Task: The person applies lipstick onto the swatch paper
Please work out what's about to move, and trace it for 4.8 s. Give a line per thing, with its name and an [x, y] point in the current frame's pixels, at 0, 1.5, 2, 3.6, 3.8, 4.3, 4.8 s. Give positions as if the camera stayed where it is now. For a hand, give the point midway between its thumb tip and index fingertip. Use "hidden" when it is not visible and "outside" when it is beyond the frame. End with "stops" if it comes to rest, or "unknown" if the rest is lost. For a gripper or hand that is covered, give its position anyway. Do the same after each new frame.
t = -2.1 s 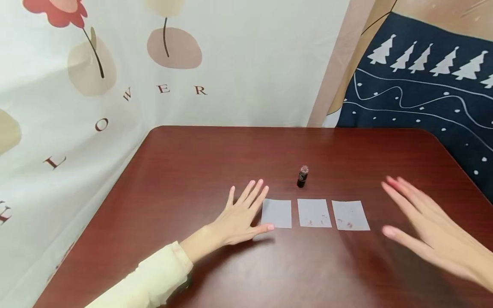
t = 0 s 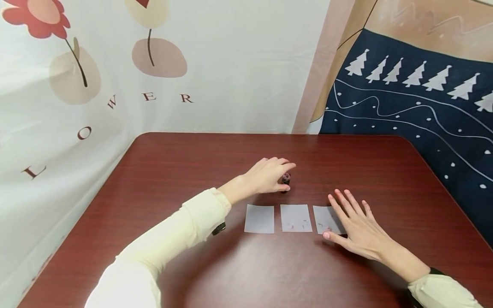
black lipstick tube: [286, 182] [283, 181] [303, 184] [324, 187] [317, 184] [317, 185] [313, 183]
clear lipstick cap: [287, 177] [285, 175] [291, 179] [239, 181] [248, 178] [276, 179] [274, 185]
left hand: [286, 178] [281, 177] [284, 178] [236, 185] [243, 181] [272, 183] [268, 179]
right hand: [321, 216] [277, 186] [297, 188] [320, 191] [313, 190] [312, 189] [306, 188]

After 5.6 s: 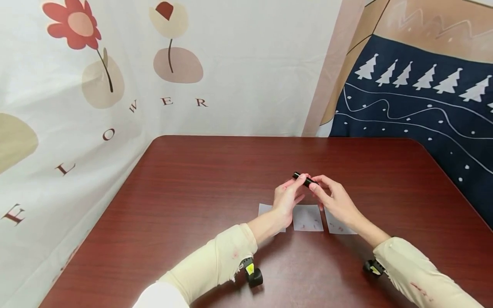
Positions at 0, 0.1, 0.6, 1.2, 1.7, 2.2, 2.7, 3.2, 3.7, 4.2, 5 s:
black lipstick tube: [306, 181] [306, 182] [304, 183] [300, 185] [289, 186] [279, 201] [278, 199] [277, 200] [277, 201] [277, 203] [277, 206]
left hand: [301, 175] [301, 175] [300, 175] [296, 180] [263, 198] [258, 218] unknown
right hand: [304, 187] [304, 189] [303, 187] [297, 190] [288, 193] [272, 202] [270, 202] [269, 202] [269, 203] [268, 205] [268, 208]

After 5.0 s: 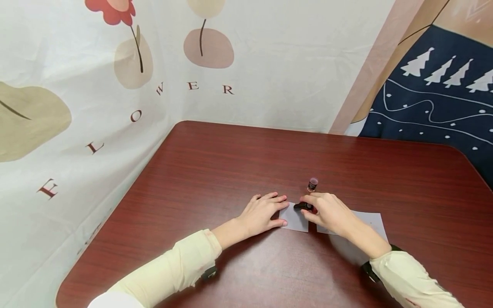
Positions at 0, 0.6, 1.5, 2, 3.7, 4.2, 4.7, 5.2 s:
black lipstick tube: [304, 206] [304, 207] [304, 210] [305, 210] [304, 214] stops
right hand: [294, 207] [295, 208] [295, 210] [295, 211] [295, 215] stops

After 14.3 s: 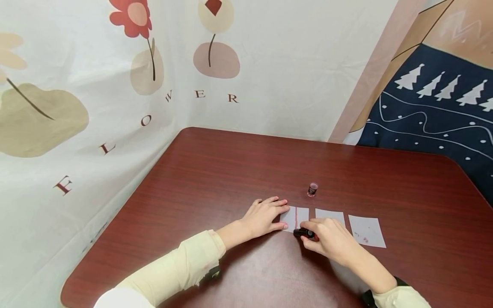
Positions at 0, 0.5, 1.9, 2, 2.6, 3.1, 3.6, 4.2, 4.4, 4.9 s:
black lipstick tube: [305, 233] [305, 233] [325, 216] [334, 211] [351, 207] [345, 207] [340, 204] stops
left hand: [283, 218] [283, 218] [283, 218] [283, 217] [292, 210] [316, 221] [312, 220] stops
right hand: [295, 234] [296, 234] [318, 217] [325, 213] [345, 206] [340, 205] [334, 204] [330, 203] stops

